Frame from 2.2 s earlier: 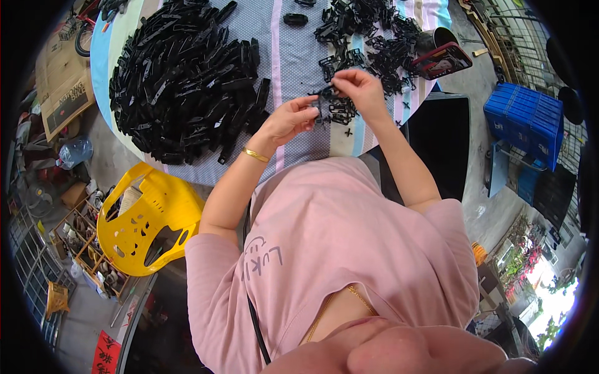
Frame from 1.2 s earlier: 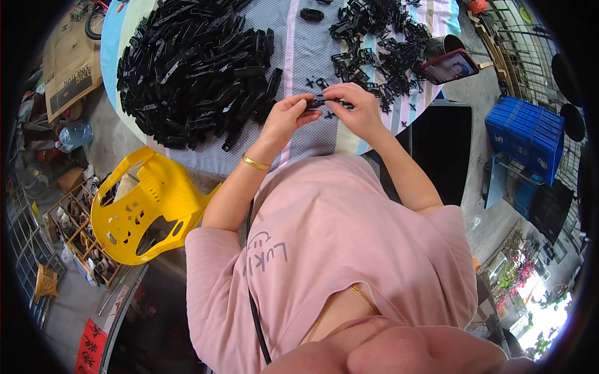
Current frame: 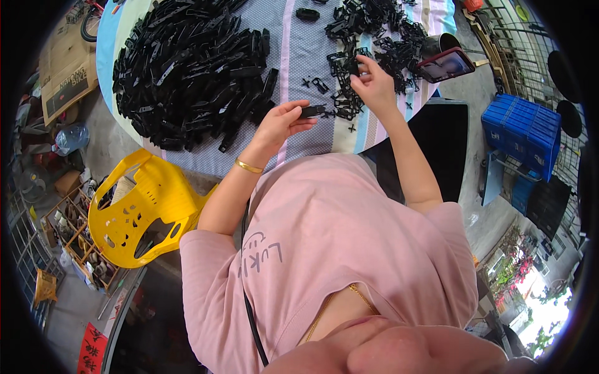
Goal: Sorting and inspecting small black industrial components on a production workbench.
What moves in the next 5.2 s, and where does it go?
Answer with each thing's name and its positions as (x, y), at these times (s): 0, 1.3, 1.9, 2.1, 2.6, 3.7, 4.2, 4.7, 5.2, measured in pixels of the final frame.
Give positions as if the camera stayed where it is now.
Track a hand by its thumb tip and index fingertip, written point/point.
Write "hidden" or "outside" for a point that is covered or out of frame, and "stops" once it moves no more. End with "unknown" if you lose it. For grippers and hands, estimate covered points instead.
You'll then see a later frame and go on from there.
black plastic clip body: (312, 111) (260, 74) hidden hidden hidden hidden hidden hidden hidden
black plastic clip body: hidden hidden hidden hidden (328, 86) (314, 108) (307, 115) (312, 115) (295, 98)
black plastic open frame: (356, 67) (262, 74) hidden hidden hidden hidden hidden hidden hidden
left hand: (299, 108)/(309, 104) (250, 82)/(250, 70) (193, 64)/(183, 53) (221, 65)/(214, 51) (318, 89)/(326, 87) (302, 104)/(312, 102) (302, 111)/(310, 105) (299, 110)/(305, 105) (282, 96)/(291, 91)
right hand: (353, 78)/(357, 61) (362, 73)/(362, 66) (387, 21)/(395, 20) (389, 26)/(395, 22) (334, 94)/(334, 82) (335, 108)/(326, 106) (326, 119)/(317, 116) (315, 12)/(310, 8) (322, 36)/(316, 24)

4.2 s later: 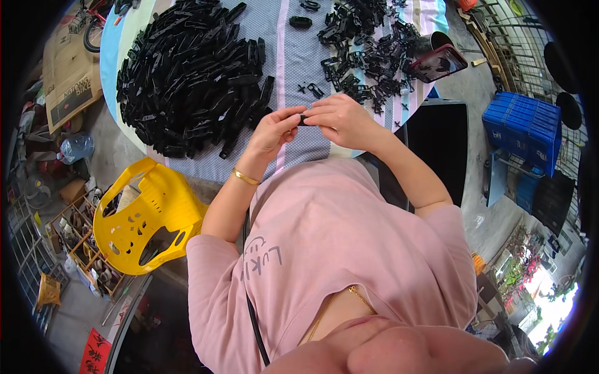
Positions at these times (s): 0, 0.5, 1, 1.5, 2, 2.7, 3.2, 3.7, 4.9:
black plastic clip body: (302, 120) (308, 119) (292, 104) (302, 106) (296, 117) (244, 79) hidden hidden hidden
black plastic clip body: hidden hidden hidden hidden hidden hidden (343, 51) (298, 115) (320, 119)
black plastic open frame: (300, 22) (299, 22) (300, 32) (308, 104) (301, 117) (247, 79) hidden hidden hidden
left hand: (298, 117)/(305, 110) (295, 115)/(301, 110) (278, 102)/(287, 98) (293, 103)/(300, 97) (297, 121)/(299, 104) (236, 88)/(230, 74) (304, 98)/(302, 81) (297, 113)/(305, 111) (307, 120)/(315, 111)
right hand: (321, 122)/(312, 120) (307, 20)/(302, 16) (314, 43)/(309, 32) (320, 111)/(310, 99) (310, 124)/(305, 112) (347, 34)/(351, 30) (347, 60)/(351, 54) (367, 103)/(366, 95) (336, 128)/(331, 114)

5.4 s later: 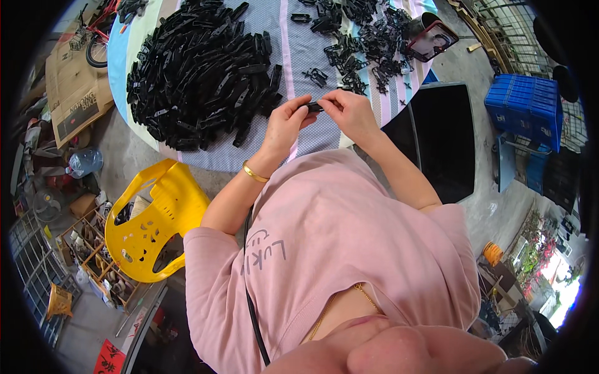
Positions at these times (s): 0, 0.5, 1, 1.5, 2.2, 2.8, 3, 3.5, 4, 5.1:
black plastic clip body: (313, 108) (312, 109) (303, 96) (301, 89) (307, 90) (302, 93) (303, 94) (274, 80) hidden hidden
black plastic open frame: hidden hidden (317, 22) (302, 59) (312, 88) (305, 93) (306, 94) (277, 80) hidden hidden
left hand: (305, 107)/(311, 99) (306, 108)/(312, 100) (291, 94)/(300, 89) (284, 87)/(295, 84) (293, 88)/(304, 83) (300, 93)/(301, 82) (301, 95)/(302, 83) (271, 85)/(271, 76) (200, 83)/(191, 70) (303, 80)/(308, 84)
right hand: (324, 102)/(327, 101) (323, 115)/(320, 102) (313, 32)/(314, 32) (310, 54)/(309, 55) (323, 91)/(322, 89) (322, 90)/(323, 80) (321, 95)/(315, 89) (329, 51)/(327, 48) outside (364, 53)/(364, 45)

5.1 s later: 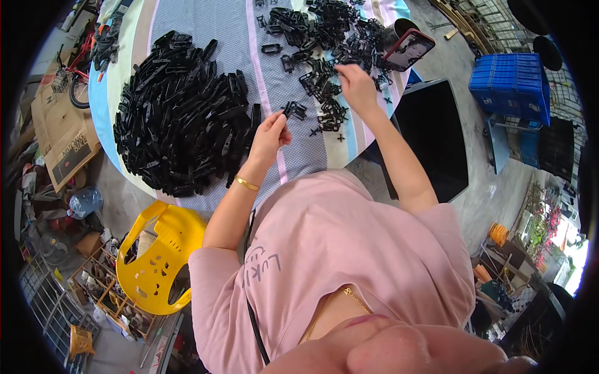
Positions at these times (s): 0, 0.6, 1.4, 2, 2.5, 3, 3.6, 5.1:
black plastic clip body: (285, 114) (285, 126) (294, 134) (290, 138) (295, 135) (283, 119) (283, 131) hidden
black plastic open frame: hidden hidden hidden hidden (290, 43) (290, 111) (288, 131) hidden
left hand: (283, 117)/(288, 119) (284, 129)/(282, 119) (297, 141)/(298, 128) (291, 142)/(296, 128) (283, 136)/(290, 125) (270, 120)/(279, 110) (280, 131)/(281, 116) (280, 130)/(281, 128)
right hand: (339, 76)/(338, 68) (325, 82)/(332, 78) (309, 137)/(306, 126) (299, 138)/(300, 131) (302, 53)/(295, 45) (300, 114)/(292, 100) (291, 136)/(284, 119) (296, 116)/(292, 106)

